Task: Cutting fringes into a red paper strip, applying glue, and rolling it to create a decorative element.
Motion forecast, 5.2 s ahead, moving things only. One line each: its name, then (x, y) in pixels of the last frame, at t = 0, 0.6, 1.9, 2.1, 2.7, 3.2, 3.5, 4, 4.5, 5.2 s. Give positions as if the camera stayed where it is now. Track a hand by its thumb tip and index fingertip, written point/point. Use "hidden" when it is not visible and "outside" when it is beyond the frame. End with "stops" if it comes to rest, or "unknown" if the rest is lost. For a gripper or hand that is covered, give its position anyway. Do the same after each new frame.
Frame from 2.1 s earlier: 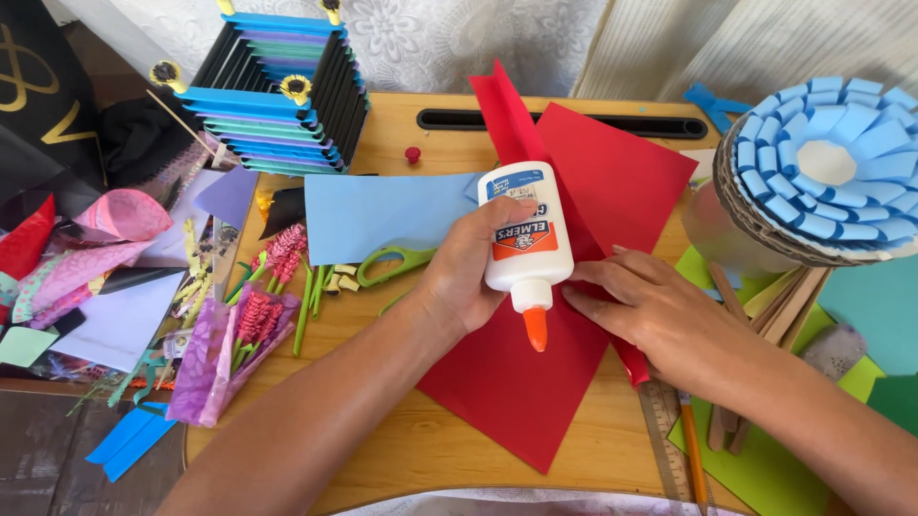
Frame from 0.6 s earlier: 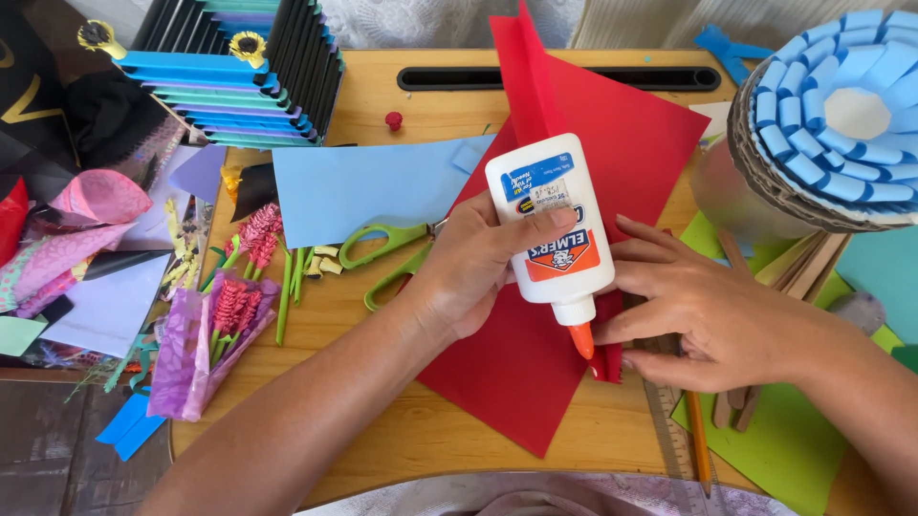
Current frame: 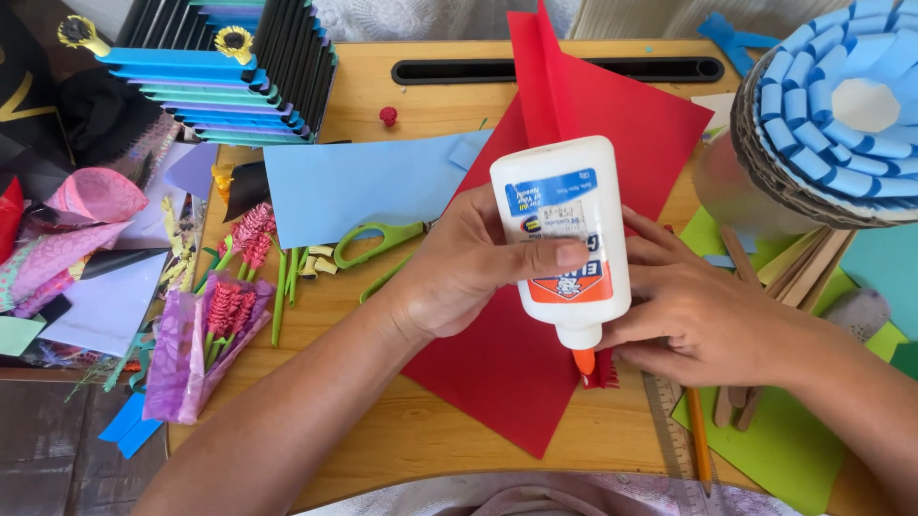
white Elmer's glue bottle: (562, 241) (580, 270) (581, 270) (569, 256) (546, 224) (530, 202) (523, 194) (512, 175) (507, 162) (501, 153)
folded fringed red paper strip: (554, 129) (580, 174) (582, 171) (583, 157) (603, 192) (598, 192) (594, 193) (589, 205) (587, 221) (582, 228)
left hand: (576, 259)/(589, 216) (595, 306)/(611, 258) (596, 306)/(614, 256) (588, 288)/(602, 238) (568, 252)/(571, 202) (555, 226)/(558, 189) (552, 222)/(553, 181) (544, 203)/(540, 158) (538, 187)/(530, 143) (533, 176)/(520, 133)
right hand: (607, 357)/(570, 348) (594, 353)/(559, 318) (604, 351)/(571, 274) (608, 351)/(565, 255) (605, 347)/(567, 245) (612, 351)/(580, 304) (610, 351)/(581, 312) (605, 355)/(583, 314) (609, 356)/(577, 275) (603, 384)/(578, 292)

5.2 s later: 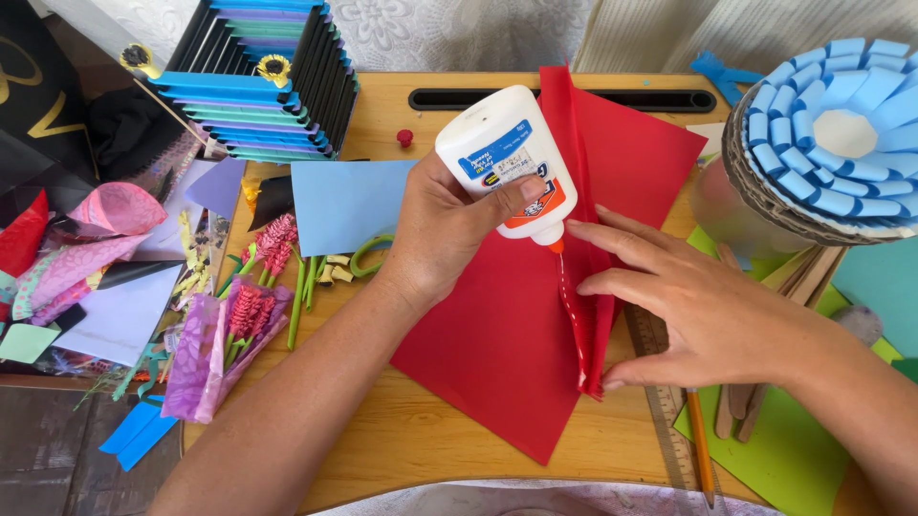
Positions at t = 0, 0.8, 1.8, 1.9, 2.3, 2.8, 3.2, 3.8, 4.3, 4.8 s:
white Elmer's glue bottle: (511, 168) (511, 168) (518, 181) (515, 178) (505, 172) (526, 196) (518, 186) (507, 174) (505, 170) (480, 166)
folded fringed red paper strip: (585, 241) (581, 245) (586, 271) (589, 279) (589, 296) (593, 308) (594, 319) (599, 348) (596, 339) (638, 324)
left hand: (541, 188)/(529, 151) (541, 187)/(531, 153) (549, 201)/(541, 167) (545, 199)/(535, 161) (536, 192)/(524, 155) (557, 220)/(552, 175) (549, 209)/(540, 159) (537, 197)/(529, 151) (537, 190)/(527, 153) (487, 152)/(478, 143)
right hand: (606, 390)/(581, 300) (591, 273)/(564, 232) (596, 299)/(567, 255) (595, 306)/(571, 262) (593, 327)/(575, 285) (592, 339)/(577, 291) (592, 352)/(580, 301) (601, 380)/(588, 336) (614, 406)/(597, 358) (661, 396)/(637, 343)

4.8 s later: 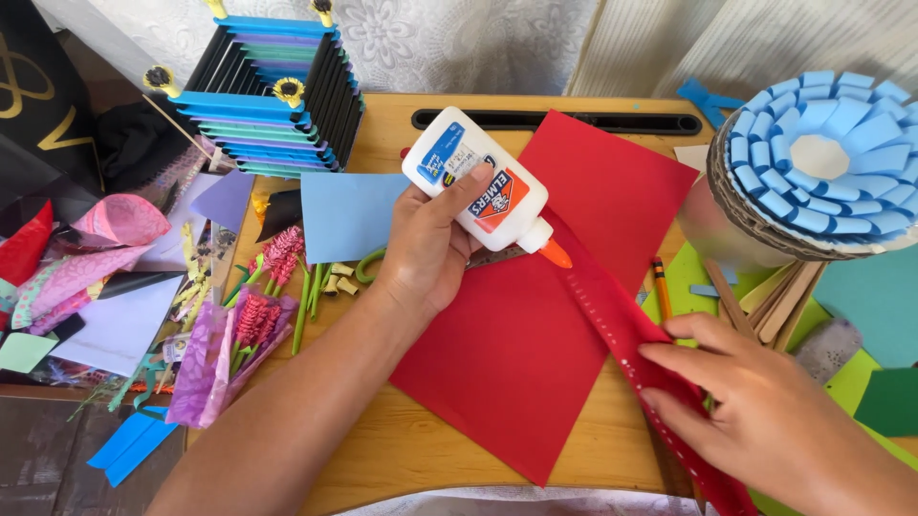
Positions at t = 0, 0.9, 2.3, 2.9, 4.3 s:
white Elmer's glue bottle: (480, 183) (489, 183) (598, 181) (590, 172) (551, 119)
folded fringed red paper strip: (631, 335) (614, 335) (606, 336) stops
left hand: (487, 170)/(479, 162) (500, 176)/(489, 156) (598, 196)/(587, 178) (590, 190)/(580, 178) (558, 137)/(532, 99)
right hand: (653, 405)/(630, 354) (602, 339)/(579, 302) (601, 349)/(588, 313) stops

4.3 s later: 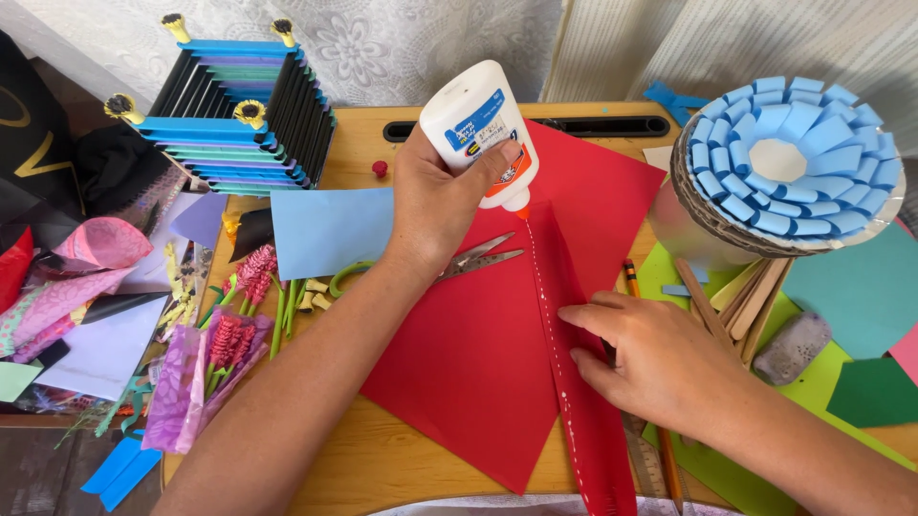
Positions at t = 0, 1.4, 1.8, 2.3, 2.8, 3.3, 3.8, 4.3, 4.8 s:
white Elmer's glue bottle: (483, 136) (403, 78) (401, 86) (399, 83) (390, 111) stops
folded fringed red paper strip: (578, 341) (579, 340) (582, 330) (588, 333) (596, 313) (570, 313) (567, 323) (547, 318) (558, 296)
left hand: (515, 147)/(490, 109) (427, 124)/(428, 103) (424, 128)/(415, 128) (412, 126)/(398, 146) (501, 146)/(501, 144) (566, 199)/(541, 182) (584, 218)/(574, 198) (567, 220)/(557, 192) (561, 186)/(558, 183)
right hand: (572, 356)/(557, 318) (581, 354)/(563, 316) (586, 340)/(579, 233) (590, 318)/(586, 271) (602, 295)/(604, 289) (557, 341)/(580, 306) (605, 256)/(583, 271) (564, 245)/(583, 238) (581, 201)/(597, 184)

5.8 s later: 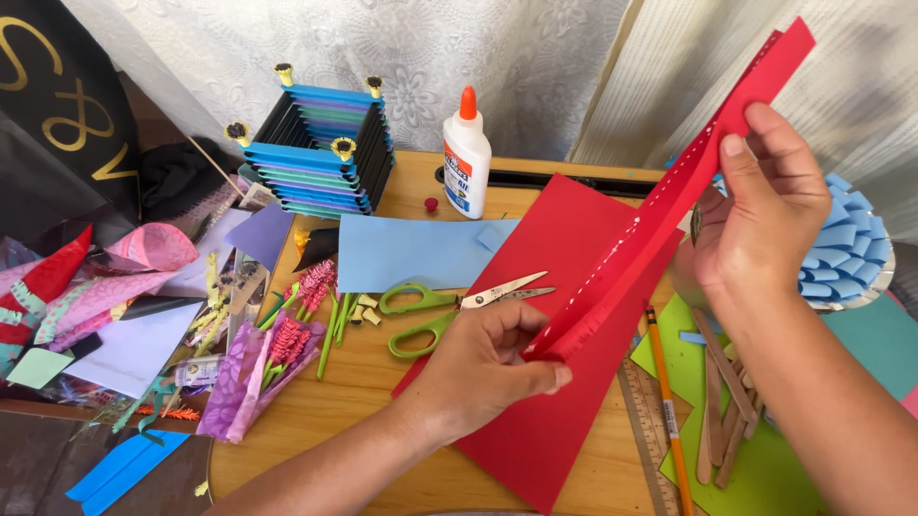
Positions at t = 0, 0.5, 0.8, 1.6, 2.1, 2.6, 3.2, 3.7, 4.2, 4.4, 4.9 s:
folded fringed red paper strip: (666, 208) (720, 221) (721, 257) (699, 266) (694, 270) (696, 285) (690, 296) (688, 293) (698, 298) (697, 303) (699, 310)
left hand: (573, 378)/(566, 345) (548, 337)/(551, 319) (541, 318)/(541, 312) (527, 303)/(532, 302) (530, 303)/(534, 306) (532, 306)/(533, 304) (542, 314)/(541, 307) (539, 310)/(542, 315) stops
right hand: (729, 136)/(755, 112) (570, 327)/(560, 256) (587, 297)/(576, 265) (584, 303)/(577, 275) (576, 314)/(570, 281) (570, 313)/(565, 296) (560, 319)/(554, 307) stops

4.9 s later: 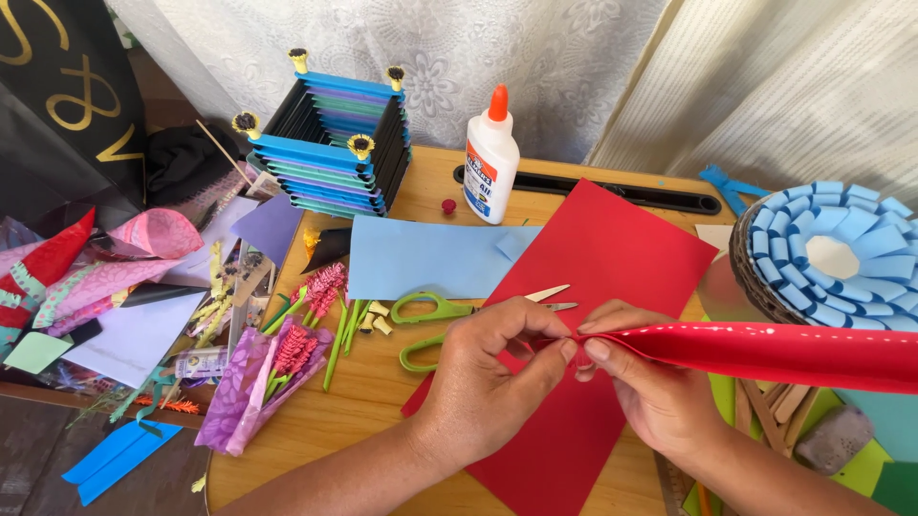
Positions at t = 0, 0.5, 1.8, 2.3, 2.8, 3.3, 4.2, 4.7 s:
folded fringed red paper strip: (753, 351) (747, 339) (737, 338) (736, 321) (724, 299) (726, 314) (726, 303) (706, 291)
left hand: (570, 342)/(572, 345) (567, 339)/(568, 345) (572, 342)/(565, 331) (566, 338)/(561, 339) (552, 334)/(544, 342) (563, 347)/(566, 282) (566, 351)/(566, 283) (555, 348)/(564, 297)
right hand: (592, 350)/(587, 333) (599, 348)/(593, 328) (603, 342)/(590, 323) (611, 337)/(595, 317) (622, 329)/(613, 318) (592, 348)/(586, 334) (604, 341)/(602, 330) (622, 346)/(618, 331)

